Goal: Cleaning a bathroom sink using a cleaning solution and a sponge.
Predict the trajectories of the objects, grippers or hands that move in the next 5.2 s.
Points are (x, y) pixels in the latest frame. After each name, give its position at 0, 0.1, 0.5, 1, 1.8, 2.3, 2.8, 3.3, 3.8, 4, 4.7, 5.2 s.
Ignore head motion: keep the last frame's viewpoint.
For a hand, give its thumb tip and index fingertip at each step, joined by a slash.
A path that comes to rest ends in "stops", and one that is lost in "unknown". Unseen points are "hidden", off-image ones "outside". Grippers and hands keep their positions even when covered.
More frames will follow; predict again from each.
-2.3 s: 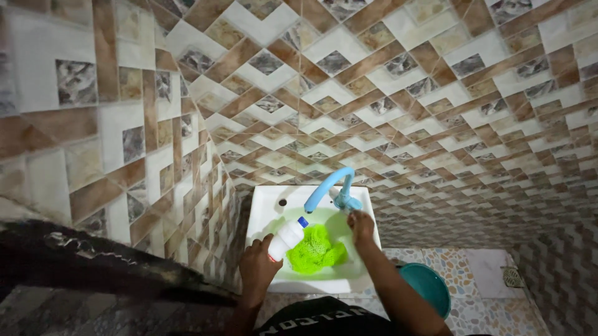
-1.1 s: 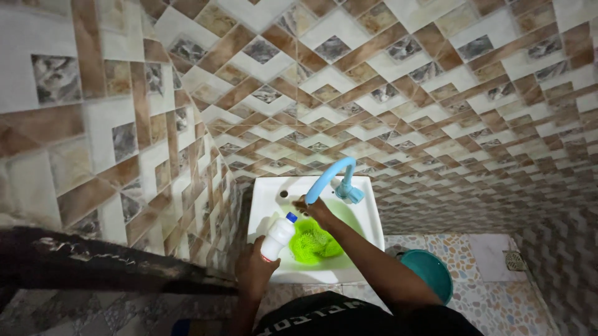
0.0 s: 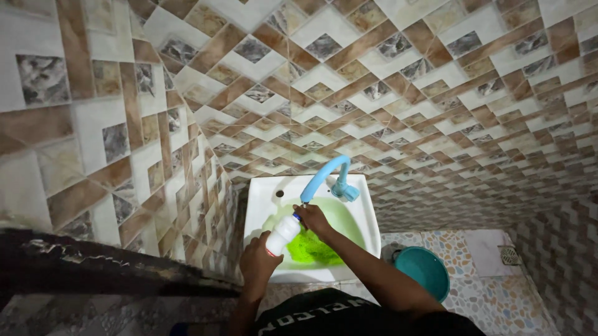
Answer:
white bottle with blue cap: (283, 234) (282, 234) (280, 236) (269, 241) (337, 239) (418, 312) (435, 316) outside outside outside outside hidden
light blue tap knob: (349, 193) (349, 193) (340, 192) (330, 184) (362, 238) stops
left hand: (281, 257)/(269, 233) (282, 257)/(268, 234) (288, 259)/(271, 237) (281, 263)/(262, 243) (338, 269)/(326, 240) (399, 333)/(405, 300) (415, 330)/(421, 312) outside/(543, 332) outside outside outside (525, 311)/(512, 287)
right hand: (294, 208)/(298, 219) (295, 209)/(297, 218) (336, 197)/(336, 189) (328, 188)/(334, 181) (324, 256)/(326, 241) (402, 312)/(408, 303) (427, 319)/(442, 311) outside outside outside outside (565, 294)/(555, 290)

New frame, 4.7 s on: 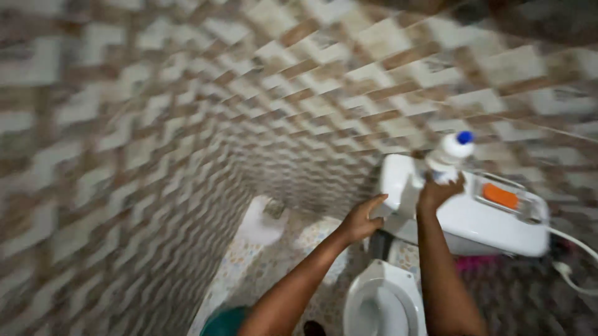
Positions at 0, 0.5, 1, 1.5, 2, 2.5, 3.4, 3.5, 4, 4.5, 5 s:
left hand: (382, 220)/(384, 193) (214, 294)/(207, 275) outside outside outside outside outside outside outside outside outside
right hand: (423, 170)/(457, 169) (218, 266)/(215, 265) outside outside outside outside outside outside outside outside outside

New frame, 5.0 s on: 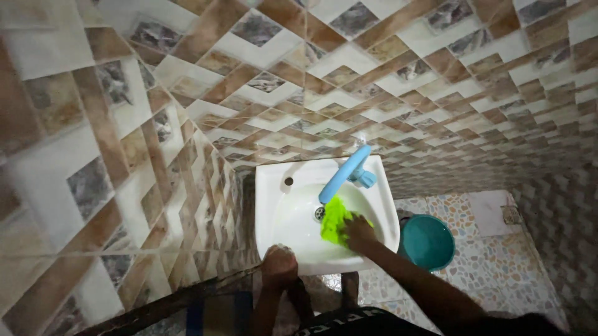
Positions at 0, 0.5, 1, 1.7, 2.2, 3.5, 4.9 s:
bright green mesh sponge: (338, 222) (278, 228) (276, 226) (267, 210) (271, 214) (346, 257) (373, 205)
left hand: (296, 268)/(294, 268) (298, 262)/(294, 264) (300, 266)/(297, 266) (302, 270)/(296, 274) (305, 269)/(299, 268) (295, 284)/(301, 268) (324, 297)/(320, 274)
right hand: (341, 240)/(338, 234) (282, 240)/(276, 222) (281, 247)/(270, 228) (253, 214)/(254, 197) (256, 217)/(257, 201) (339, 286)/(328, 261) (376, 217)/(381, 208)

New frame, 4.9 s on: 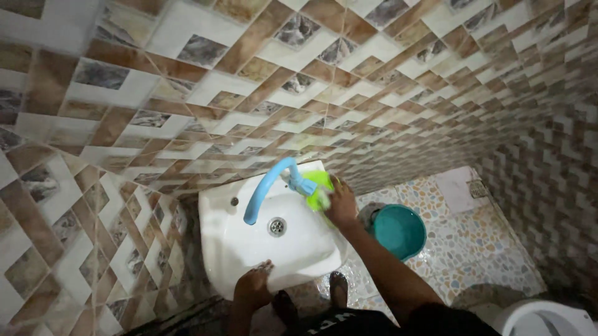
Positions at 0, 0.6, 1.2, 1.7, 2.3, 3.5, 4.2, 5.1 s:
bright green mesh sponge: (320, 190) (313, 182) (332, 205) (333, 196) (280, 242) (265, 223) (301, 187) (316, 196)
left hand: (273, 284)/(270, 263) (274, 287)/(268, 263) (274, 285)/(266, 258) (271, 277)/(265, 254) (275, 279)/(266, 262) (269, 286)/(264, 265) (265, 283)/(264, 259) (265, 274)/(265, 260)
right hand: (322, 203)/(327, 193) (321, 194)/(319, 180) (332, 222)/(333, 201) (340, 214)/(339, 197) (283, 256)/(283, 244) (269, 248)/(265, 230) (280, 197)/(272, 184) (316, 216)/(307, 194)

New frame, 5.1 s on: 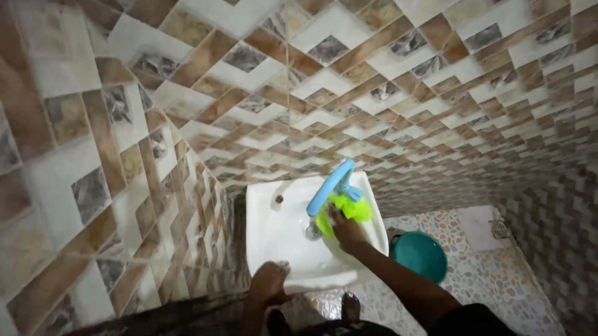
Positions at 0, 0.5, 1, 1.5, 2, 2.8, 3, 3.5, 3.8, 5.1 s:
bright green mesh sponge: (342, 214) (302, 260) (331, 204) (281, 179) (275, 199) (266, 220) (271, 250) (362, 271) (333, 277) (366, 219)
left hand: (288, 289)/(289, 275) (285, 294)/(280, 282) (295, 288)/(294, 265) (298, 299)/(294, 278) (301, 291)/(294, 273) (300, 289)/(298, 274) (294, 290)/(294, 283) (301, 304)/(301, 281) (304, 305)/(303, 286) (297, 310)/(294, 288)
right hand: (341, 233)/(333, 211) (299, 274)/(295, 256) (335, 207)/(344, 197) (288, 194)/(289, 190) (268, 217)/(272, 204) (257, 241)/(252, 223) (272, 272)/(265, 257) (364, 294)/(353, 280) (327, 299)/(315, 284) (372, 230)/(361, 222)

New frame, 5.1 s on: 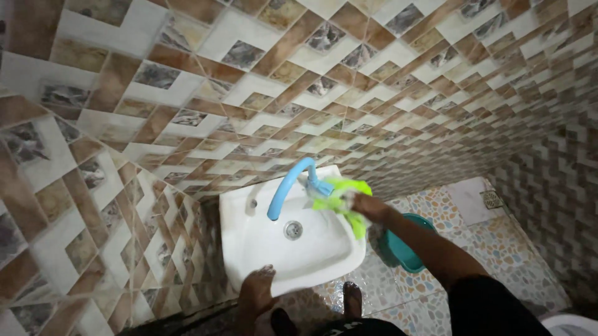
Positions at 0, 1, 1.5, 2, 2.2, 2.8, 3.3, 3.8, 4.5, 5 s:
bright green mesh sponge: (344, 201) (337, 184) (338, 198) (323, 252) (290, 256) (284, 236) (288, 224) (322, 256) stops
left hand: (279, 293)/(274, 272) (276, 295)/(273, 272) (273, 289)/(269, 264) (277, 284)/(274, 264) (276, 283)/(271, 270) (278, 283)/(274, 269) (276, 273)/(276, 262) (281, 277)/(278, 262) (287, 238)/(289, 236) (280, 204)/(285, 210)
right hand: (351, 211)/(340, 204) (345, 192)/(343, 185) (348, 206)/(345, 194) (309, 271)/(311, 252) (293, 270)/(292, 258) (294, 255)/(294, 249) (293, 248)/(293, 240) (345, 191)/(340, 189) (294, 199)/(291, 193) (279, 210)/(268, 222)

